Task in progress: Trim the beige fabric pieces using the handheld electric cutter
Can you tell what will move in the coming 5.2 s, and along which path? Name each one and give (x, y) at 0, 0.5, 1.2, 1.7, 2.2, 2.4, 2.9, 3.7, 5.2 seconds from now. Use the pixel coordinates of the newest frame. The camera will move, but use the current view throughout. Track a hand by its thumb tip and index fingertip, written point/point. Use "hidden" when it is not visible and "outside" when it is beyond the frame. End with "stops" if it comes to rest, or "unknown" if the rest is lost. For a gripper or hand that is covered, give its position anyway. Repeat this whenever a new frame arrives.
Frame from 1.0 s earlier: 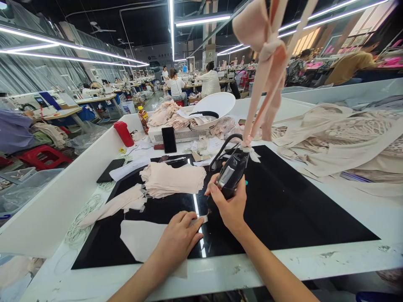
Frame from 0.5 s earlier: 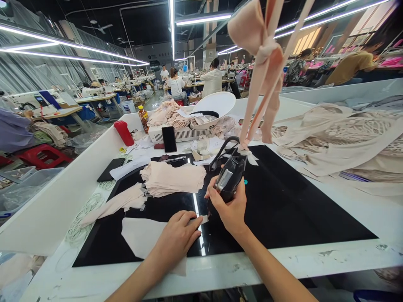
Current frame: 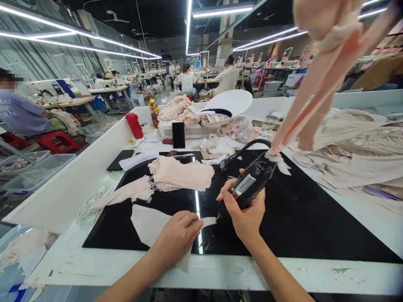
black handheld electric cutter: (248, 185) (237, 183) (246, 183) (243, 189) (247, 190) (247, 189) (252, 198) (257, 200) (243, 208)
single beige fabric piece: (161, 228) (161, 229) (160, 228) (159, 229) (159, 229) (159, 229) (161, 229) (169, 233) (171, 232)
left hand: (199, 229)/(204, 223) (201, 229)/(206, 224) (201, 230)/(206, 224) (198, 231)/(207, 227) (197, 231)/(206, 229) (197, 231)/(205, 226) (191, 236)/(200, 230) (210, 261)/(209, 233) (204, 262)/(202, 242)
right hand: (222, 190)/(236, 183) (213, 187)/(231, 170) (222, 185)/(238, 168) (216, 195)/(234, 174) (222, 195)/(241, 175) (221, 195)/(236, 180) (222, 201)/(243, 183) (222, 201)/(244, 183) (210, 209)/(232, 189)

